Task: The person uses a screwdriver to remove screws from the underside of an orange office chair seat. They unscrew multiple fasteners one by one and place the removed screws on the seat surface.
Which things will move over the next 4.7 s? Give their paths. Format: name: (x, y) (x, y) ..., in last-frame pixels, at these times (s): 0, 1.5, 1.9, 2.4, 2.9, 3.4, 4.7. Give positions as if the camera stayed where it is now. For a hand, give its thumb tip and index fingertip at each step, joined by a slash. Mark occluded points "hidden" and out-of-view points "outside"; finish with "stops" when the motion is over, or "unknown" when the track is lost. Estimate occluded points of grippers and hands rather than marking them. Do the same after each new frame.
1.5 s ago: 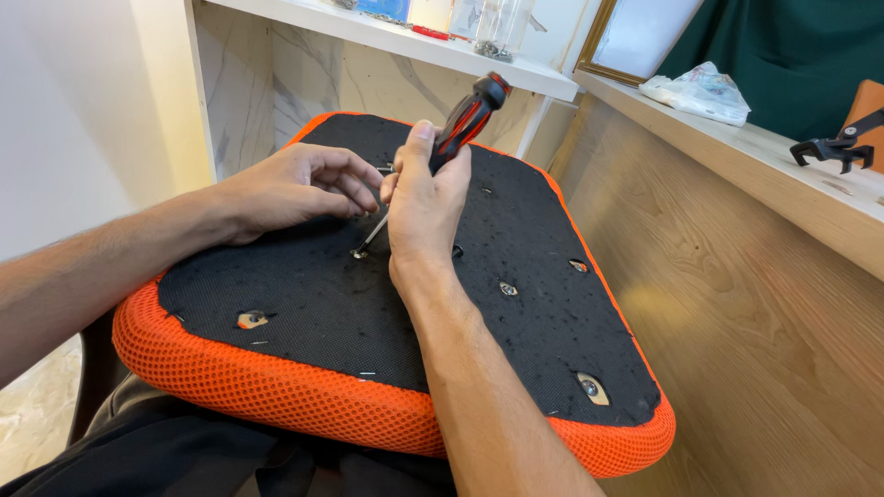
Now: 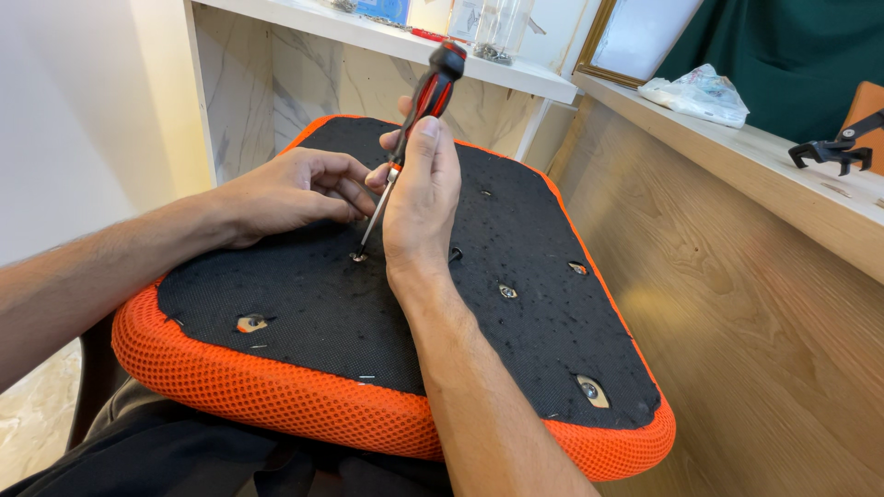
red and black screwdriver: (410, 135) (405, 140) (422, 142) (423, 147) (418, 144) (428, 142) (415, 139)
right hand: (431, 120)/(403, 106) (424, 116)/(394, 116) (413, 115)/(398, 125) (411, 123)/(401, 135) (395, 122)/(392, 129) (430, 125)/(414, 119) (407, 117)/(407, 128)

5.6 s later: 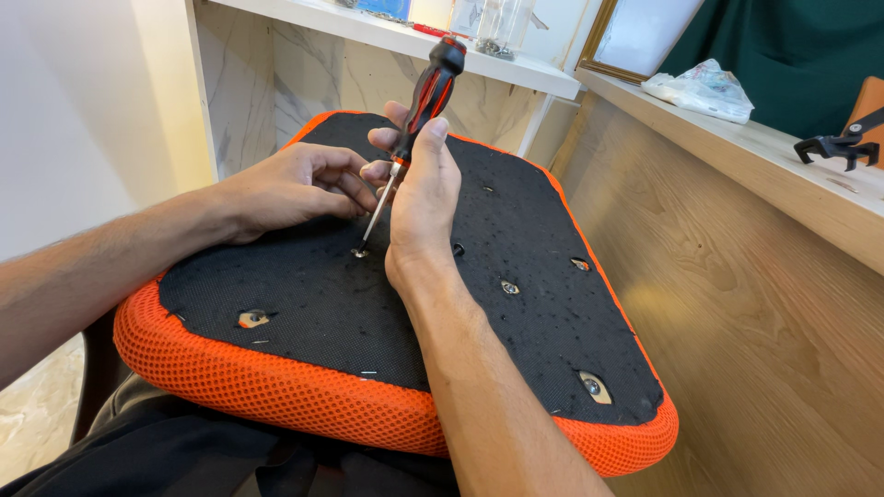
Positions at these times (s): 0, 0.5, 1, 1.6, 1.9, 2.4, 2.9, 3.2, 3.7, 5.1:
red and black screwdriver: (410, 137) (407, 133) (419, 142) (408, 137) (436, 146) (401, 126) (415, 135) (433, 145) (434, 149) (408, 137)
right hand: (445, 116)/(393, 108) (424, 106)/(385, 112) (438, 110)/(410, 106) (427, 115)/(396, 113) (411, 124)/(417, 128) (398, 108)/(399, 117) (391, 114)/(408, 121) (425, 111)/(410, 124) (427, 114)/(408, 125) (430, 112)/(396, 105)

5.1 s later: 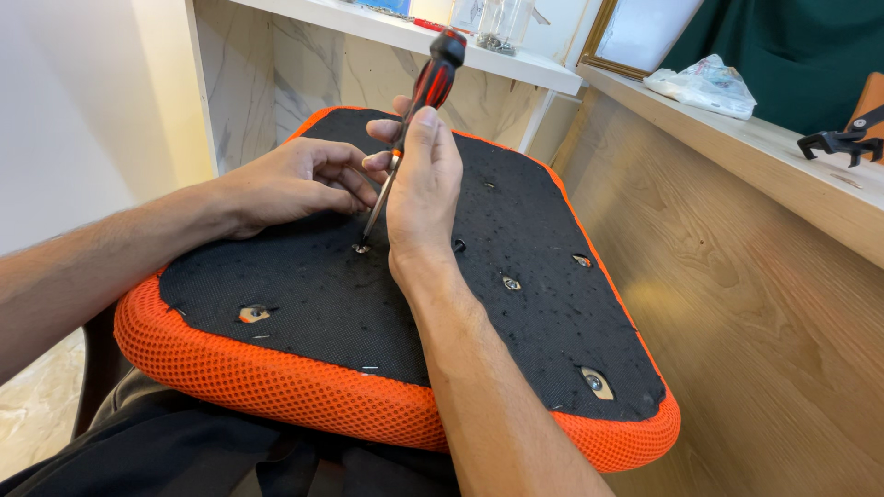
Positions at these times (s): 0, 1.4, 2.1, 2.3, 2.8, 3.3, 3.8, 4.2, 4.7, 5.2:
red and black screwdriver: (409, 131) (431, 144) (417, 138) (427, 135) (428, 135) (403, 122) (405, 125) (437, 148) (449, 154) (427, 164)
right hand: (431, 106)/(397, 99) (402, 117)/(425, 119) (439, 113)/(406, 107) (415, 106)/(412, 117) (404, 109)/(406, 119) (407, 105)/(396, 110) (420, 109)/(396, 109) (452, 107)/(415, 114) (439, 116)/(425, 131) (461, 137)/(429, 125)

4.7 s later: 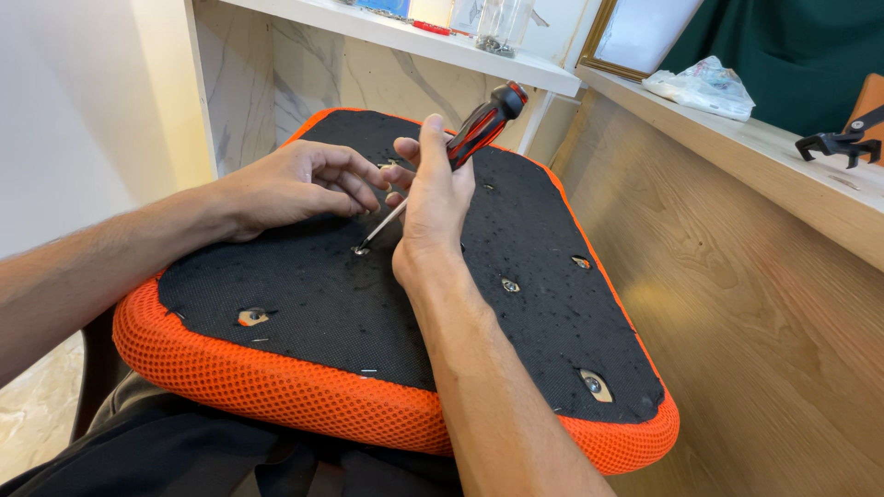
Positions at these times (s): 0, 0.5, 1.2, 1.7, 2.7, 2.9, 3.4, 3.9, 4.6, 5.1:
red and black screwdriver: (449, 156) (427, 166) (447, 160) (466, 217) (552, 199) (553, 222) (534, 249) stops
short black screw: (461, 251) (461, 251) (461, 251) (461, 251) (461, 251) (461, 251) (460, 244) (458, 238) (435, 231) (415, 237)
left hand: (353, 206)/(379, 186) (351, 208)/(380, 187) (350, 208)/(381, 188) (370, 244)/(388, 223) (375, 254)/(391, 221) (390, 265)/(414, 201) (473, 272)/(473, 226) (456, 252)/(462, 241) (434, 249)/(423, 233) (416, 250)/(406, 244)
right hand: (439, 118)/(425, 133) (460, 139)/(429, 128) (479, 137)/(456, 126) (492, 191)/(484, 197) (578, 162)/(554, 153) (576, 192)/(553, 203) (557, 208)/(532, 215) stops

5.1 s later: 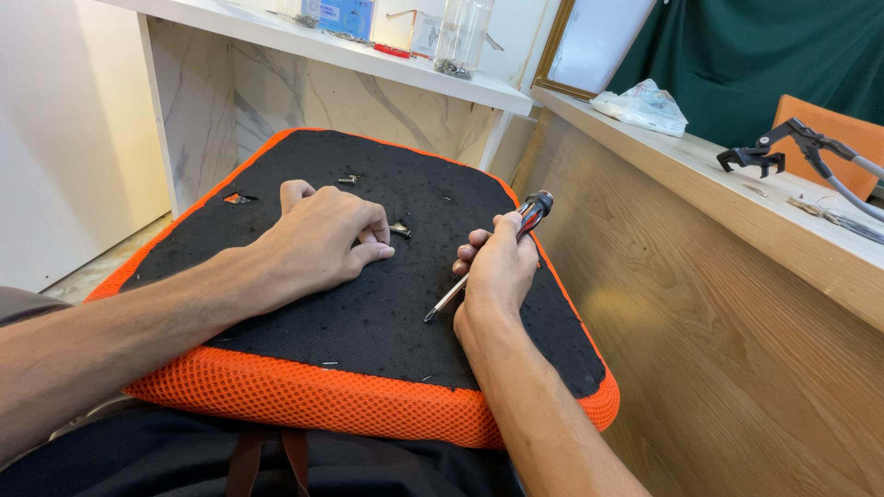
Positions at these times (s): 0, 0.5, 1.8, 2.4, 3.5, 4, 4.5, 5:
red and black screwdriver: (495, 250) (497, 252) (499, 253) (496, 251) (494, 251) (494, 248) (402, 190) (312, 169)
short black screw: (383, 244) (345, 238) (256, 260) (245, 274) (237, 284) (240, 290) (252, 285) (240, 288)
left hand: (386, 257)/(377, 251) (347, 250)/(352, 236) (254, 272)/(260, 256) (239, 275)/(241, 272) (211, 294)/(237, 280) (230, 300)/(252, 288) (237, 292)/(255, 287) (233, 288)/(248, 269)
right hand: (517, 214)/(491, 219) (520, 216)/(494, 221) (521, 214)/(497, 221) (516, 214)/(493, 220) (514, 215)/(490, 221) (515, 223)/(496, 215) (412, 169)/(410, 159) (313, 156)/(297, 143)

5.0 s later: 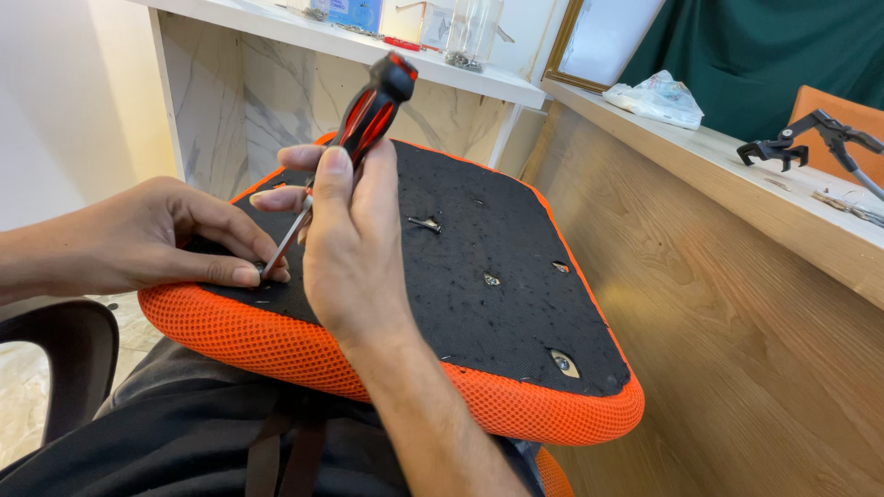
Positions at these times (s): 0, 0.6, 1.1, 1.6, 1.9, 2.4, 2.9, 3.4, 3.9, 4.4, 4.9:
red and black screwdriver: (336, 163) (315, 149) (317, 145) (297, 136) (302, 138) (306, 139) (269, 121) (266, 124) (267, 116) (283, 135) (309, 127)
left hand: (253, 281)/(267, 263) (254, 287)/(275, 272) (256, 292)/(275, 277) (251, 290)/(268, 276) (248, 291)/(273, 269) (251, 287)/(287, 257) (251, 265)/(260, 265) (275, 265)/(273, 272) (240, 284)/(246, 276) (245, 290)/(261, 280) (253, 281)/(275, 269)
right hand: (338, 149)/(321, 137) (302, 149)/(312, 105) (298, 148)/(312, 107) (258, 133)/(309, 85) (266, 144)/(280, 124) (263, 152)/(288, 125) (242, 95)/(268, 93) (286, 22)/(251, 32) (272, 91)/(238, 86) (288, 101)/(267, 78) (315, 87)/(289, 82)

